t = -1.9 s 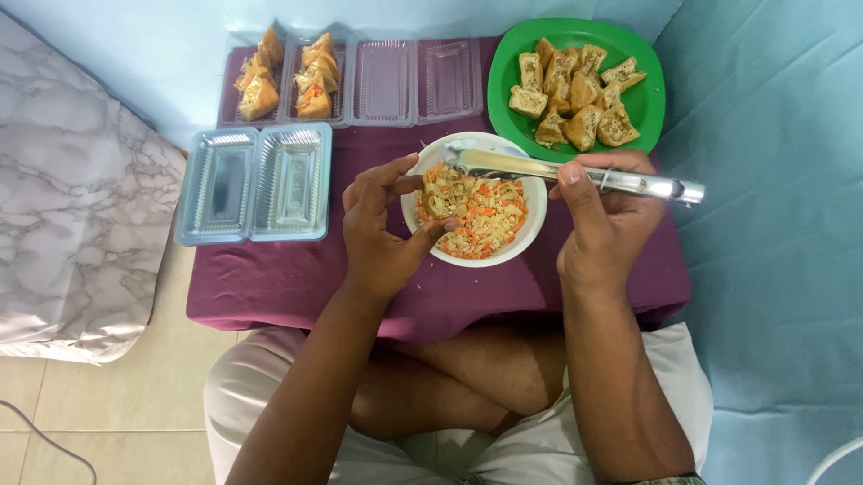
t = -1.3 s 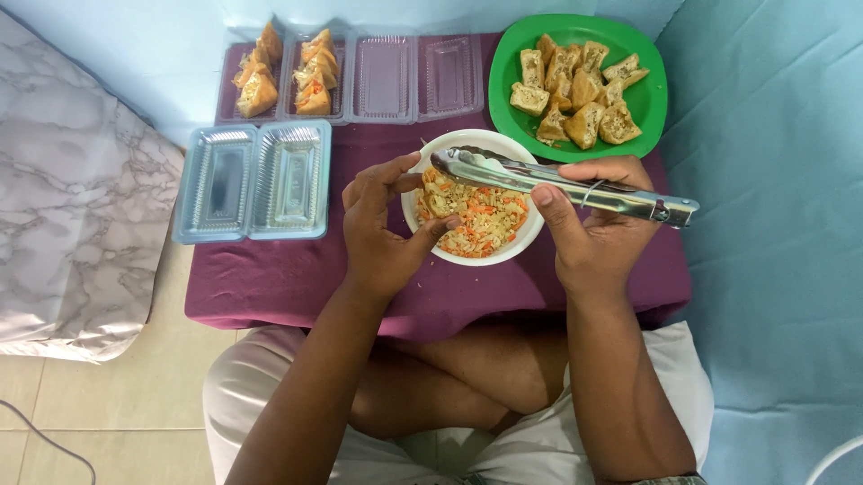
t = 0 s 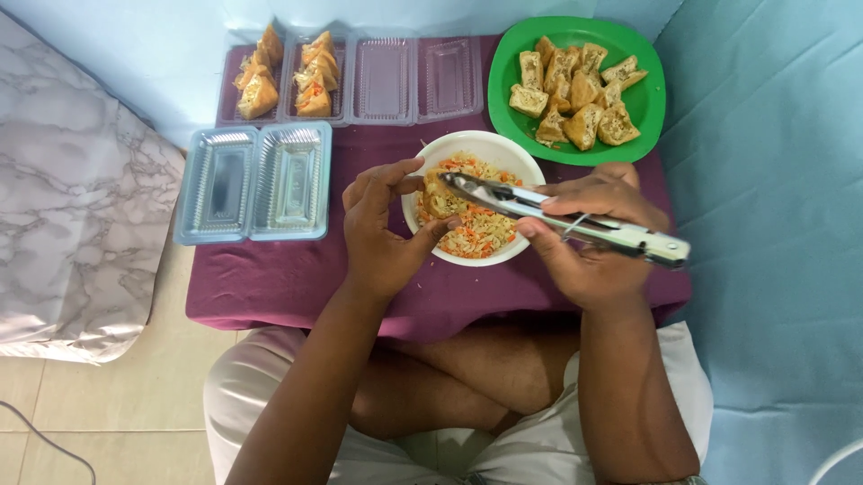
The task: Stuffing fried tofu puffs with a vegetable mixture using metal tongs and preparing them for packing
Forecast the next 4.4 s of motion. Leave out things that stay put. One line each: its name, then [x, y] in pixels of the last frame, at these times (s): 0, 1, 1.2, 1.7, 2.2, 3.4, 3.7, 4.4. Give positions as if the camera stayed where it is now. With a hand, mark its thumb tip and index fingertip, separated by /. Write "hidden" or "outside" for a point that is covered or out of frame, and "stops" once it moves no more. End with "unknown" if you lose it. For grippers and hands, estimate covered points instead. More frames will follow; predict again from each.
metal tongs: [556, 216] [513, 257] [557, 250] [551, 233] [523, 226] [566, 220] [560, 221] [562, 248]
fried tofu puff: [444, 193] [434, 193] [432, 189] [425, 178] [421, 176] [436, 190] stops
left hand: [457, 219]/[419, 166] [450, 222]/[417, 169] [455, 219]/[416, 170] [443, 207]/[402, 153] [441, 199]/[401, 146] [447, 217]/[420, 169] [446, 217]/[421, 169] [440, 212]/[415, 165]
right hand: [513, 217]/[549, 213] [498, 256]/[497, 254] [520, 252]/[537, 243] [524, 260]/[529, 224] [504, 234]/[499, 224] [531, 231]/[548, 206] [525, 226]/[544, 209] [542, 265]/[543, 243]

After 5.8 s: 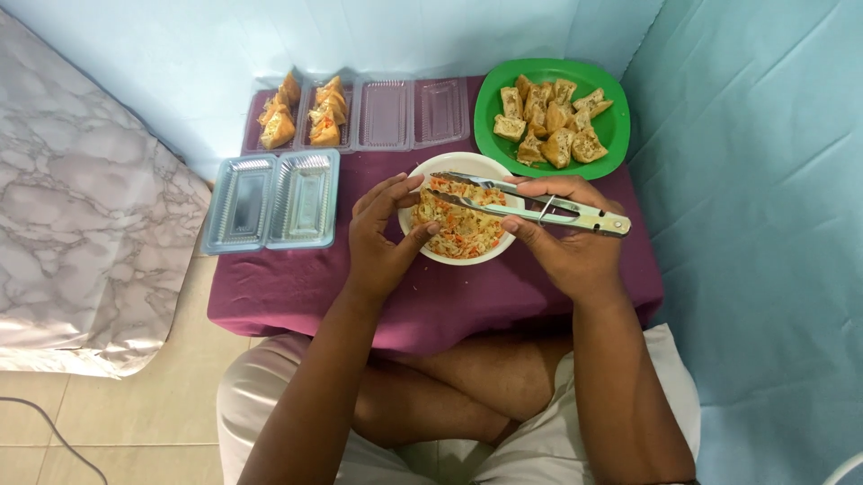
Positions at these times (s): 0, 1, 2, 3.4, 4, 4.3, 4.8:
metal tongs: [529, 203] [507, 234] [509, 239] [467, 261] [502, 263] [564, 228] [541, 217]
fried tofu puff: [429, 206] [428, 206] [431, 202] [424, 204] [422, 202] [423, 196] [431, 186]
left hand: [440, 228]/[420, 182] [434, 219]/[420, 180] [441, 224]/[417, 180] [439, 221]/[411, 177] [441, 222]/[413, 177] [439, 217]/[410, 175] [442, 207]/[421, 165]
right hand: [494, 214]/[516, 189] [486, 233]/[493, 230] [482, 229]/[500, 229] [455, 257]/[462, 259] [486, 267]/[488, 263] [533, 236]/[553, 215] [517, 230]/[528, 209]

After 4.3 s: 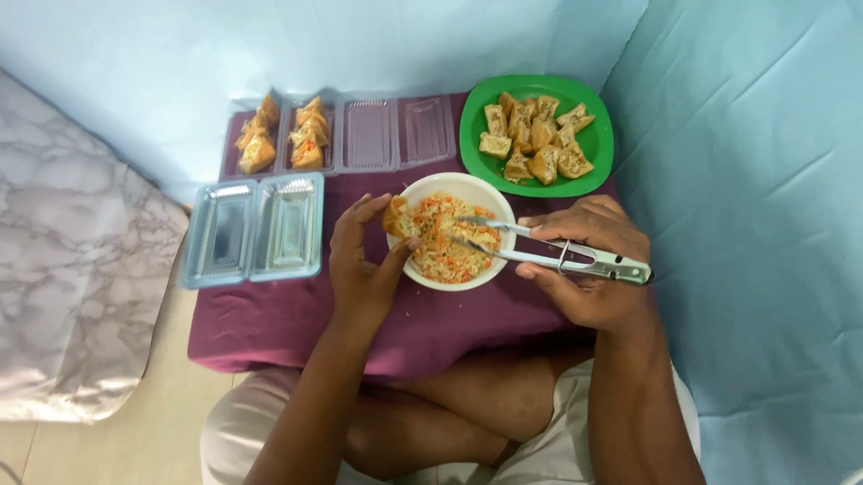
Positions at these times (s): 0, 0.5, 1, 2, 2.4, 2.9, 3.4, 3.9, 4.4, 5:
metal tongs: [546, 252] [522, 239] [525, 217] [528, 198] [530, 210] [520, 237] [502, 233] [535, 235] [495, 242] [531, 219]
right hand: [515, 262]/[534, 238] [498, 254]/[509, 232] [501, 231]/[508, 213] [498, 214]/[519, 189] [493, 238]/[515, 202] [506, 268]/[502, 230] [488, 258]/[484, 230] [520, 267]/[514, 228] [483, 271]/[478, 238] [515, 247]/[520, 217]

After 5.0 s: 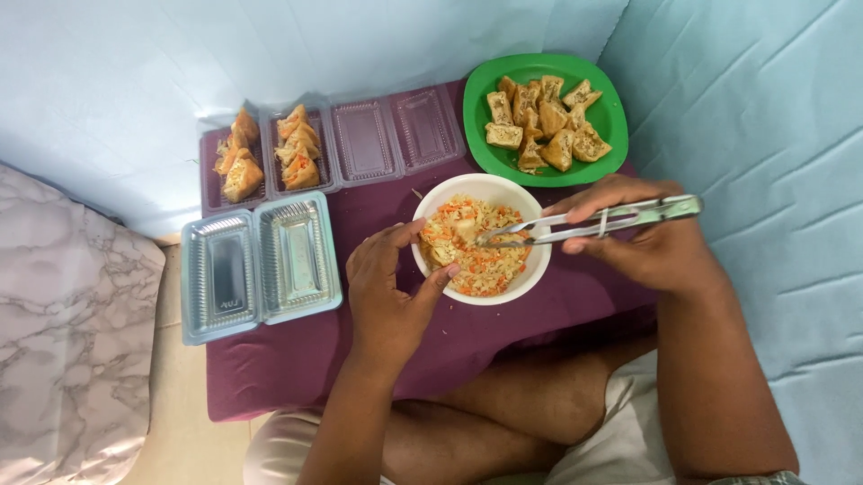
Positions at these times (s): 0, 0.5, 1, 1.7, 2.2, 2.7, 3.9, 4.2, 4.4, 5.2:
metal tongs: [587, 224] [576, 236] [584, 243] [539, 285] [579, 290] [542, 270] [545, 260] [606, 241] [599, 253] [607, 248]
right hand: [570, 255]/[575, 223] [548, 272]/[564, 230] [553, 282]/[569, 237] [518, 293]/[522, 286] [544, 294]/[559, 284] [527, 284]/[526, 259] [540, 285]/[528, 259] [572, 272]/[589, 239] [565, 284]/[586, 252] [572, 290]/[593, 246]

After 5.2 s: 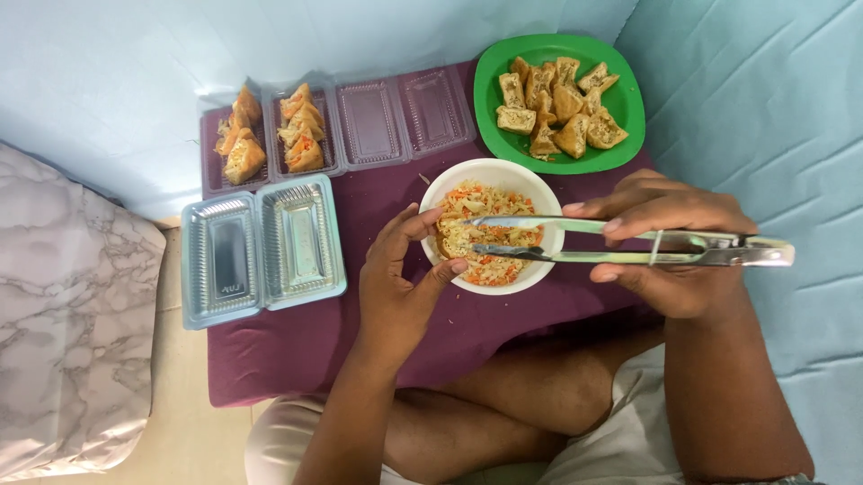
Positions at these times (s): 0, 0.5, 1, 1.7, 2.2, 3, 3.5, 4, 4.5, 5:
metal tongs: [627, 242] [534, 294] [543, 314] [585, 291] [539, 315] [557, 324] [552, 322] [586, 195] [539, 200] [548, 203]
fried tofu puff: [454, 238] [447, 242] [443, 240] [444, 236] [443, 237] [439, 237] [436, 236] [438, 230] [445, 233] [452, 239]
left hand: [468, 270]/[436, 215] [468, 269]/[433, 219] [465, 263]/[430, 218] [462, 262]/[428, 215] [461, 264]/[426, 216] [457, 260]/[425, 215] [456, 260]/[422, 216] [452, 255]/[415, 210] [464, 260]/[419, 206] [472, 266]/[424, 217]
right hand: [587, 285]/[613, 240] [506, 308]/[517, 298] [508, 315]/[527, 307] [542, 279]/[566, 278] [500, 302]/[528, 303] [512, 326]/[534, 318] [510, 322]/[529, 312] [576, 220]/[599, 148] [548, 186]/[583, 184] [518, 224]/[536, 207]

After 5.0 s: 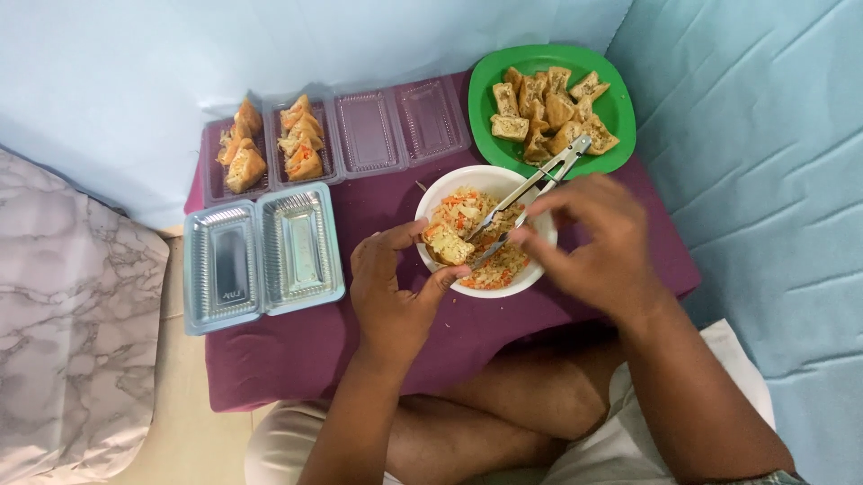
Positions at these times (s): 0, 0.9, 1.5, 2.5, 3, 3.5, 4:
fried tofu puff: [448, 245] [453, 251] [467, 247] [459, 251] [458, 245] [459, 243] [465, 248]
left hand: [468, 272]/[420, 224] [477, 277]/[432, 234] [461, 264]/[443, 233] [443, 258]/[449, 225] [453, 261]/[443, 230] stops
right hand: [512, 230]/[529, 213] [468, 270]/[476, 244] [514, 259]/[516, 232] [521, 276]/[511, 265] [497, 279]/[470, 233] [499, 276]/[486, 229] [486, 270]/[489, 231]

